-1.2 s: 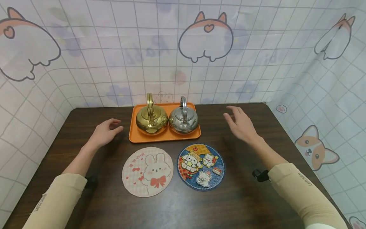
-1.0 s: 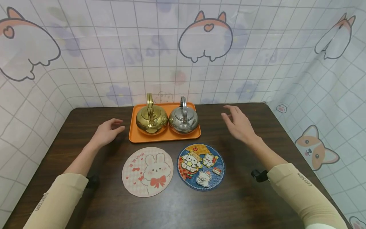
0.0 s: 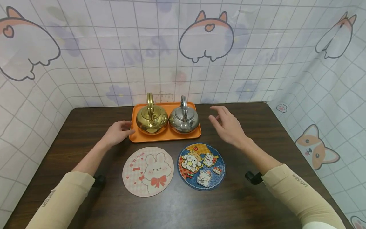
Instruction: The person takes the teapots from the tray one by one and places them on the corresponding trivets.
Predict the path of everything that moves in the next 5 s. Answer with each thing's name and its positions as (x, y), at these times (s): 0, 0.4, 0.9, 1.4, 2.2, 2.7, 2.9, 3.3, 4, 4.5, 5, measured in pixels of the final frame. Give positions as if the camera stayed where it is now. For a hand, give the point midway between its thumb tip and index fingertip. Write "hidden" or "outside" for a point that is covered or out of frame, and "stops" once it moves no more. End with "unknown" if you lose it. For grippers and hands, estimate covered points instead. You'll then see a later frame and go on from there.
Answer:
right hand: (208, 113) (200, 115) (190, 117) (176, 119) (162, 120) (156, 119) (154, 118) stops

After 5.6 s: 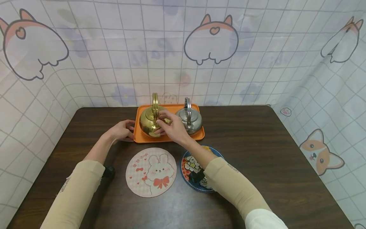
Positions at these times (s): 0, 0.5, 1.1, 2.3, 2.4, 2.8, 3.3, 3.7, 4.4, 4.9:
gold teapot: (156, 120) (154, 121) (154, 126) (152, 139) (152, 139) (152, 145) (150, 156) (149, 159) stops
right hand: (157, 118) (156, 119) (156, 125) (154, 141) (154, 142) (154, 147) (151, 156) (150, 162) (150, 167) (156, 162)

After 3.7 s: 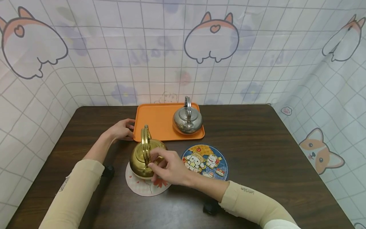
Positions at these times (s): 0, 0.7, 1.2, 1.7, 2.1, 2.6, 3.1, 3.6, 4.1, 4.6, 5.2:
right hand: (149, 161) (149, 167) (155, 161) (168, 148) (176, 138) (184, 130) (190, 124) (190, 119) (188, 119) stops

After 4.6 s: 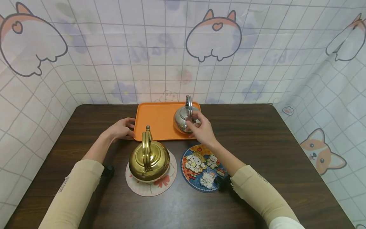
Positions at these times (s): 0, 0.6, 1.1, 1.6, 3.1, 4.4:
silver teapot: (188, 118) (188, 119) (188, 119) (189, 119) (194, 123) (204, 132)
right hand: (186, 118) (187, 119) (188, 119) (188, 118) (194, 124) (205, 133)

